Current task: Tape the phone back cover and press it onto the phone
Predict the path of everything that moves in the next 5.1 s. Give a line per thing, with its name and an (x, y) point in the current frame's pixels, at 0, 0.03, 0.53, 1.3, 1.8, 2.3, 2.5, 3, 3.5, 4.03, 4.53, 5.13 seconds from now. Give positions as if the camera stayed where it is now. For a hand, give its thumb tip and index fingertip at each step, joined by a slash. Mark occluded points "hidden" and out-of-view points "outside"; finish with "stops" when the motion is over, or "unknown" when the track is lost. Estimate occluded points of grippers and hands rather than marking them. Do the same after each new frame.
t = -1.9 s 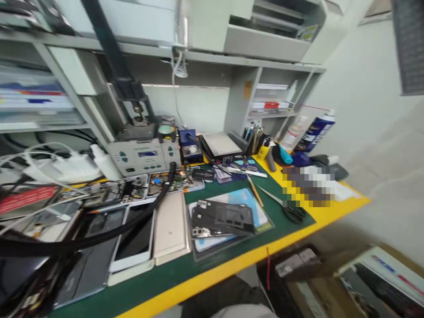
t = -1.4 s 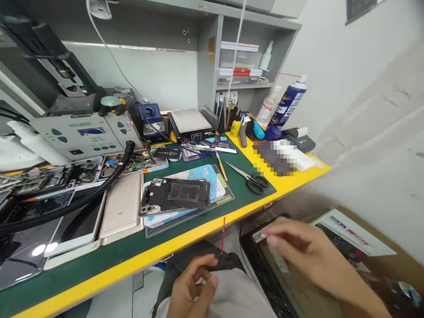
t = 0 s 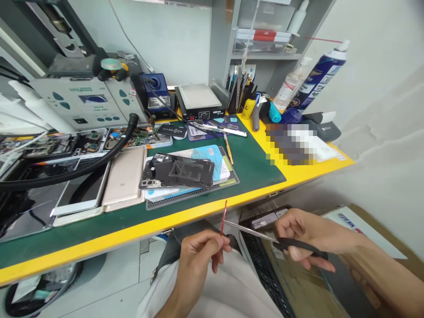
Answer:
black-handled scissors: (277, 241) (276, 241) (273, 236) (273, 236) (272, 245) (270, 169) (265, 162) (260, 159) stops
black phone back cover: (182, 170) (182, 170) (182, 170) (182, 170) (182, 170) (182, 170) (182, 170) (182, 170) (182, 170) (183, 171) (188, 165) (155, 160)
red tape strip: (221, 231) (222, 232) (223, 229) (223, 229) (219, 236) (200, 227) (198, 208) (206, 210) (202, 192) hidden hidden (204, 115)
left hand: (222, 237)/(230, 246) (222, 237)/(230, 247) (224, 237)/(231, 246) (221, 237)/(230, 246) (219, 243)/(227, 259) (195, 246)/(199, 250) (194, 237)/(195, 233) (194, 240)/(202, 235) (193, 235)/(198, 233) (181, 235)/(187, 239) (156, 236)/(167, 242) (133, 125)/(145, 138)
right hand: (287, 261)/(295, 250) (287, 261)/(294, 250) (279, 255)/(291, 247) (279, 255)/(292, 246) (281, 266)/(292, 253) (278, 181)/(286, 187) (268, 167)/(277, 174) (202, 213)/(209, 211) (206, 200)/(201, 194) (203, 185)/(192, 152) (206, 177)/(200, 138) (198, 138)/(203, 118)

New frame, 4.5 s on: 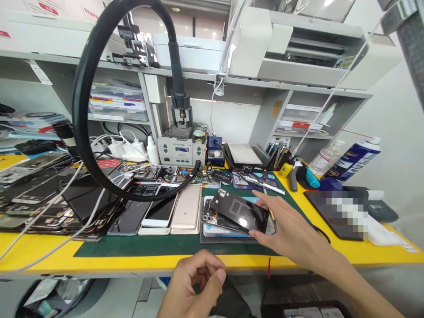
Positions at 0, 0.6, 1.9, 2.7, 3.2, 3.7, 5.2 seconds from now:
black phone back cover: (240, 212) (234, 206) (261, 244) (242, 279) (241, 277) (240, 278) (226, 281)
red tape strip: hidden (272, 184) hidden (235, 236) (233, 234) (232, 234) (224, 252)
left hand: (231, 267)/(225, 280) (233, 185)/(232, 191) (261, 245)/(267, 226) (234, 241)/(241, 236) (233, 238)/(240, 238) (229, 238)/(240, 240) unknown
right hand: (256, 227)/(254, 193) (274, 203)/(277, 191) unknown

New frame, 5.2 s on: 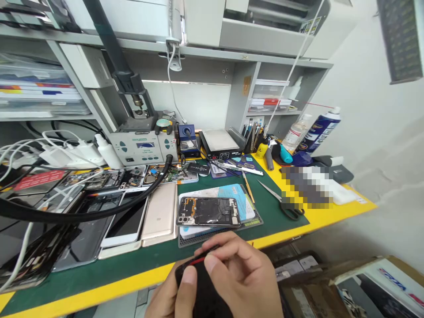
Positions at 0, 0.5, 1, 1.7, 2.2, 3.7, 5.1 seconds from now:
black phone back cover: (203, 294) (206, 294) (208, 304) (206, 307) (207, 300) (208, 308) (206, 314)
red tape strip: (198, 261) (201, 263) (200, 264) (199, 270) (197, 274) (198, 264) (194, 267)
right hand: (210, 255)/(209, 263) (205, 263)/(212, 268) (211, 257)/(210, 269) (210, 262)/(209, 273) (207, 273)/(206, 271) (209, 263)/(208, 272) (204, 266)/(206, 277)

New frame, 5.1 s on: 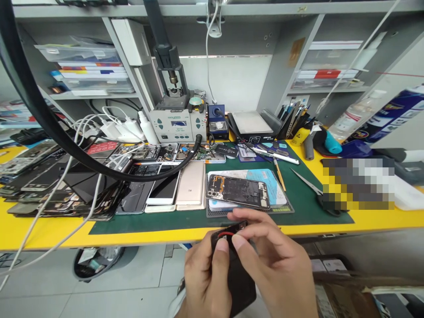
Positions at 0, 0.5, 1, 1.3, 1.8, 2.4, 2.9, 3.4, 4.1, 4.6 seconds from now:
black phone back cover: (237, 272) (237, 271) (237, 273) (237, 273) (237, 274) (239, 266) (239, 268) (237, 278) (236, 292) (232, 295)
red tape strip: (226, 233) (230, 238) (226, 234) (226, 234) (226, 235) (229, 240) (230, 238) (230, 242) (226, 241) (223, 242)
left hand: (222, 238)/(237, 249) (223, 238)/(236, 257) (223, 238)/(237, 253) (223, 239)/(239, 247) (222, 236)/(236, 240) (218, 245)/(229, 235) (218, 247)/(229, 236) (217, 245)/(226, 243) (222, 242)/(231, 251) (219, 243)/(231, 252)
right hand: (236, 233)/(237, 243) (238, 236)/(238, 245) (236, 231)/(237, 241) (236, 232)/(235, 241) (235, 231)/(236, 241) (240, 237)/(241, 240) (243, 241)/(240, 242) (247, 242)/(252, 239) (252, 255)/(239, 242) (250, 255)/(236, 249)

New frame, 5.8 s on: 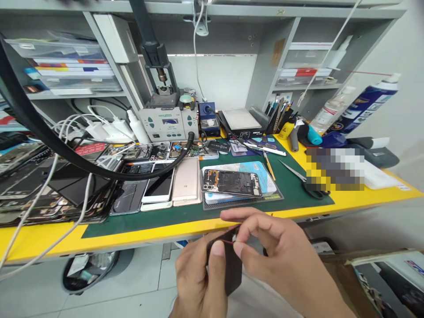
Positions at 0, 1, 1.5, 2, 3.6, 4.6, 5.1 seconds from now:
black phone back cover: (229, 263) (232, 263) (230, 271) (233, 280) (202, 255) hidden hidden
red tape strip: (227, 242) (225, 239) (223, 235) (224, 235) (166, 223) hidden hidden
left hand: (219, 242)/(233, 229) (216, 249)/(228, 237) (213, 239)/(224, 264) (223, 235)/(226, 258) (151, 231)/(173, 226) unknown
right hand: (236, 245)/(237, 249) (234, 241)/(236, 243) (241, 222)/(246, 227) (234, 230)/(237, 231) (232, 271)/(238, 273) (283, 225)/(279, 239) (271, 223)/(274, 238)

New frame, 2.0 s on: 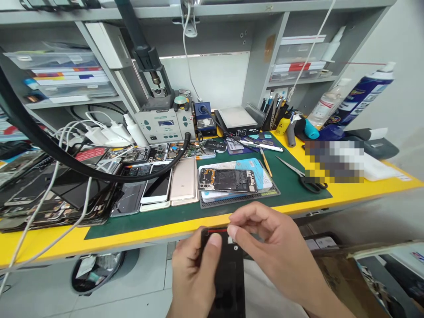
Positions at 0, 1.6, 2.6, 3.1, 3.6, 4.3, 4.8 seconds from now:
black phone back cover: (227, 274) (197, 250) hidden hidden (201, 222) (210, 188) (192, 199)
red tape strip: (218, 231) (162, 221) hidden hidden (172, 202) (201, 151) (178, 163)
red tape strip: (270, 214) (270, 214) (270, 214) (271, 213) (277, 221) (252, 202) (271, 228)
left hand: (217, 231)/(221, 253) (148, 229)/(170, 225) unknown
right hand: (227, 226)/(230, 227) (225, 264)/(232, 267) (279, 220)/(277, 234) (267, 218)/(271, 233) (280, 232)/(281, 247) (251, 219)/(253, 216) (272, 235)/(276, 247)

